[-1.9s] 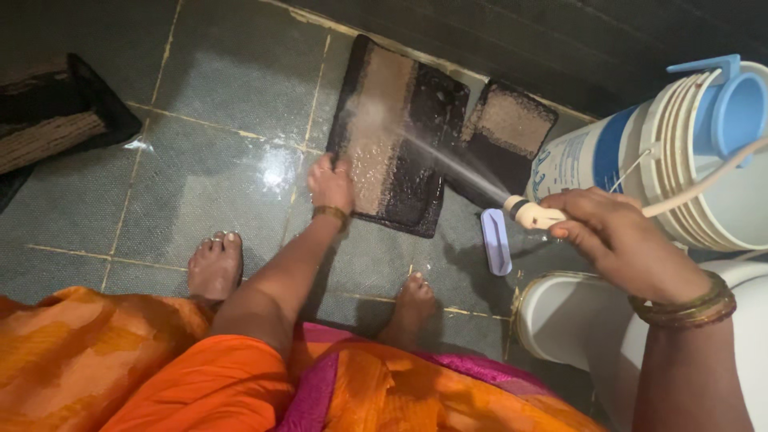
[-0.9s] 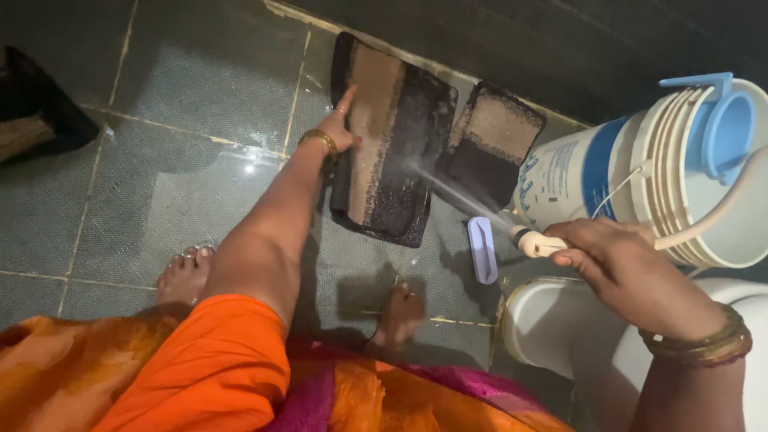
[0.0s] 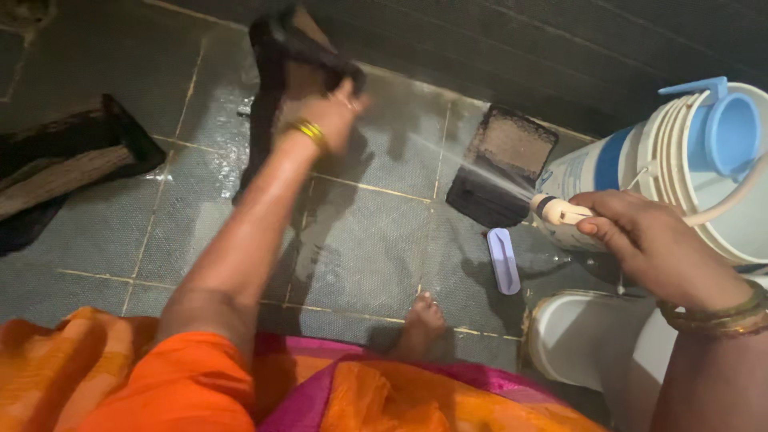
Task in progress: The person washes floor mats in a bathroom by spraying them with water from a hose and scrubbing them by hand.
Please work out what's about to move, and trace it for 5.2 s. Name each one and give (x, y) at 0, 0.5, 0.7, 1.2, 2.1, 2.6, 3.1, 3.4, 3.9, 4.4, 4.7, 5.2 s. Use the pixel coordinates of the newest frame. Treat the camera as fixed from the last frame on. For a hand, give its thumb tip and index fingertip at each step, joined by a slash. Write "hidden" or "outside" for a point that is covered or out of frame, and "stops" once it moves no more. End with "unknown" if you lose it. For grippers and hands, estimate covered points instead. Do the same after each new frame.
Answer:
cream hose spray nozzle: (560, 211) (551, 219) (547, 222) (546, 220) (544, 243) (541, 260) (537, 249) (539, 233) (547, 236) (539, 268) (542, 273) (549, 254)
small dark mat with one tan stripe: (292, 96) (317, 154) (317, 151) (332, 153) (333, 152) (350, 152) stops
left hand: (336, 135)/(366, 104) (387, 181)/(375, 156) (395, 155)/(385, 131) (395, 144)/(403, 128) (351, 255)/(388, 230) (406, 257)/(413, 221) (399, 271)/(403, 233) stops
right hand: (579, 222)/(577, 203) (577, 231)/(563, 213) (571, 235)/(557, 216) (565, 235)/(556, 213) (562, 254)/(552, 238) (565, 271)/(549, 256) (557, 260)/(545, 240) (552, 249)/(548, 226) (567, 251)/(557, 232) (559, 276)/(542, 259) (565, 283)/(545, 263) (570, 269)/(556, 252)

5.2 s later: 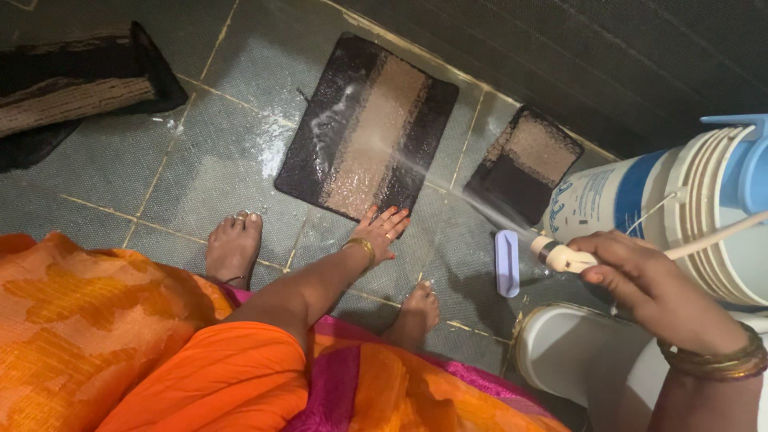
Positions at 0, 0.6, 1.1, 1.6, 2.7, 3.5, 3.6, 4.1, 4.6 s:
cream hose spray nozzle: (564, 257) (570, 233) (563, 253) (567, 281) (571, 253) (574, 235) (576, 230) (564, 246) (549, 283)
left hand: (395, 256)/(408, 220) (394, 258)/(408, 221) (394, 258)/(409, 220) (393, 257)/(409, 219) (384, 202)/(391, 171) (373, 195)/(369, 159) stops
right hand: (584, 274)/(570, 257) (589, 253)/(577, 234) (587, 267)/(568, 251) (590, 295)/(570, 275) (596, 271)/(579, 251) (596, 252)/(588, 229) (596, 248)/(590, 227) (584, 260)/(576, 238) (564, 295)/(549, 276)

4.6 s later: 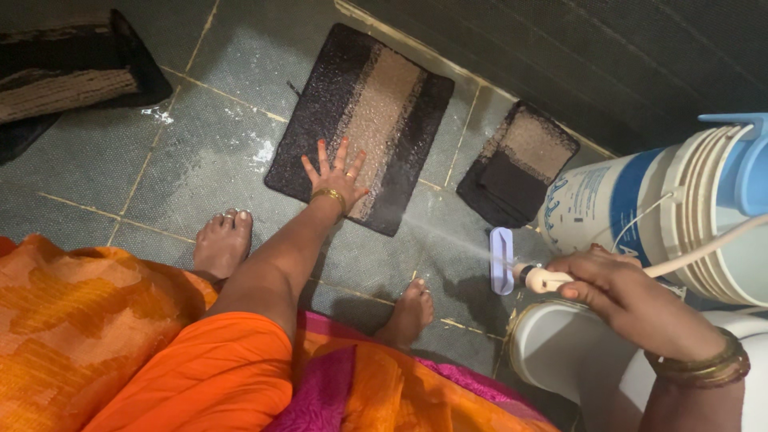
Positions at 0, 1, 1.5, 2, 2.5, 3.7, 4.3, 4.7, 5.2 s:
cream hose spray nozzle: (544, 280) (564, 245) (560, 232) (549, 246) (549, 267) (574, 216) (558, 220) (540, 247) (537, 259)
left hand: (368, 190)/(363, 152) (367, 191)/(363, 153) (367, 190)/(362, 153) (372, 193)/(366, 161) (384, 220)/(380, 181) stops
right hand: (559, 292)/(544, 273) (583, 264)/(572, 243) (587, 252)/(572, 232) (576, 262)/(558, 246) (578, 280)/(555, 265) (595, 234)/(583, 220) (578, 233)/(575, 218) (560, 259)/(550, 242) (562, 273)/(547, 255)

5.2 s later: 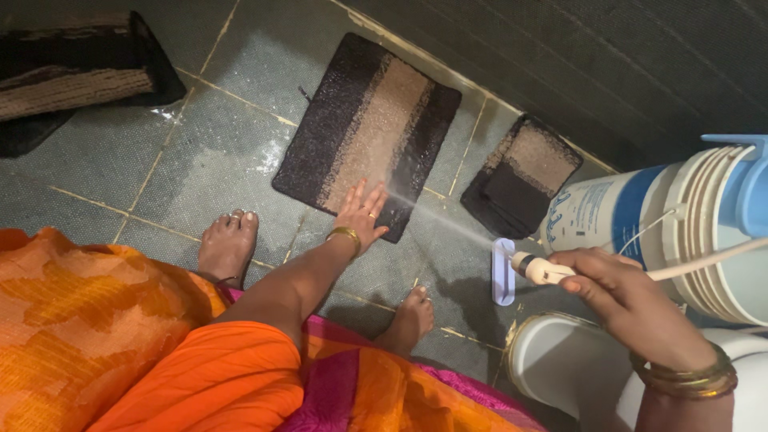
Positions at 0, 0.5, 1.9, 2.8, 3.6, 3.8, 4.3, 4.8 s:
cream hose spray nozzle: (541, 270) (558, 273) (571, 237) (587, 231) (646, 217) (709, 226) (604, 208) (587, 206)
small dark mat with one tan stripe: (367, 137) (367, 137) (381, 137) (381, 140) (416, 146) (505, 169) (520, 182) (520, 182)
large dark mat with two tan stripes: (82, 77) (82, 77) (82, 77) (82, 77) (82, 77) (82, 77) (82, 77) (47, 84)
left hand: (387, 229)/(385, 192) (384, 209)/(397, 183) (333, 131)/(317, 119) (346, 144)/(326, 134) (434, 152)/(419, 141) (525, 160)/(508, 150) (310, 83)/(298, 60) (141, 97)/(130, 81)
right hand: (566, 285)/(551, 267) (583, 288)/(563, 272) (599, 254)/(585, 235) (612, 249)/(597, 234) (674, 240)/(654, 220) (729, 252)/(699, 219) (636, 229)/(620, 215) (612, 221)/(600, 210)

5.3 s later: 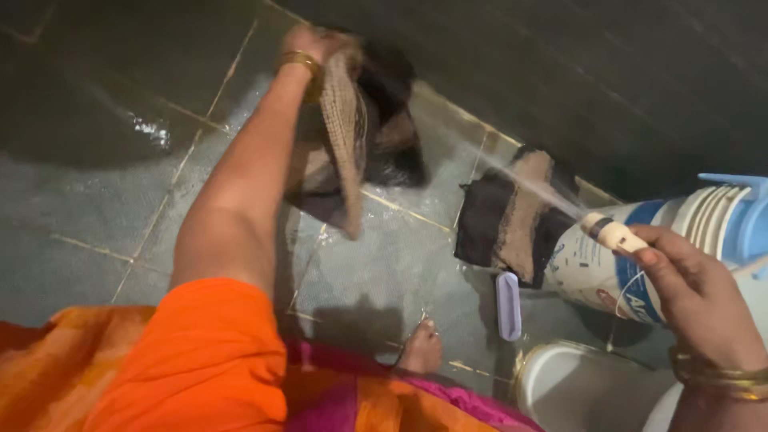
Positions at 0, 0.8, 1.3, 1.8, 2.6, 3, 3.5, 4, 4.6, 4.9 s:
cream hose spray nozzle: (613, 234) (605, 239) (600, 244) (579, 263) (567, 261) (537, 270) (539, 271) (546, 271) (540, 270) (534, 252)
large dark mat with two tan stripes: (350, 130) (356, 119) (284, 122) (302, 133) (362, 173) (364, 176) (367, 174) (324, 156) (324, 151) (326, 148)
left hand: (337, 41)/(329, 40) (377, 122)/(368, 117) (334, 149)/(319, 130) (374, 185)/(373, 180) (338, 169)/(335, 151) (352, 192)/(349, 177) (282, 126)/(282, 130) (381, 249)/(392, 243) (438, 254)/(425, 249) (481, 238)/(489, 206)
right hand: (641, 248)/(620, 237) (631, 258)/(611, 246) (629, 262)/(606, 247) (609, 281)/(593, 262) (588, 276)/(574, 259) (550, 277)/(541, 267) (553, 279)/(546, 267) (564, 282)/(554, 267) (557, 279)/(547, 265) (548, 255)/(552, 235)

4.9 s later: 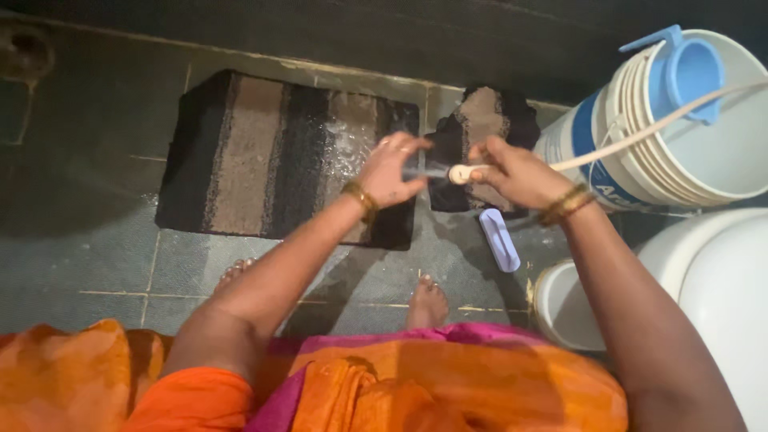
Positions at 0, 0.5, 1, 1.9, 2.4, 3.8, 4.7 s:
cream hose spray nozzle: (463, 174) (460, 180) (464, 199) (475, 239) (472, 217) (468, 188) (483, 229)
left hand: (424, 181)/(424, 151) (459, 197)/(459, 173) (408, 234)/(408, 198) (373, 272)/(388, 231) (372, 272)/(388, 233) (381, 261)/(394, 226) (358, 264)/(391, 231)
right hand: (474, 171)/(476, 154) (469, 185)/(471, 179) (474, 201)/(476, 199) (488, 240)/(480, 235) (496, 220)/(483, 215) (489, 193)/(476, 187) (496, 229)/(489, 224)

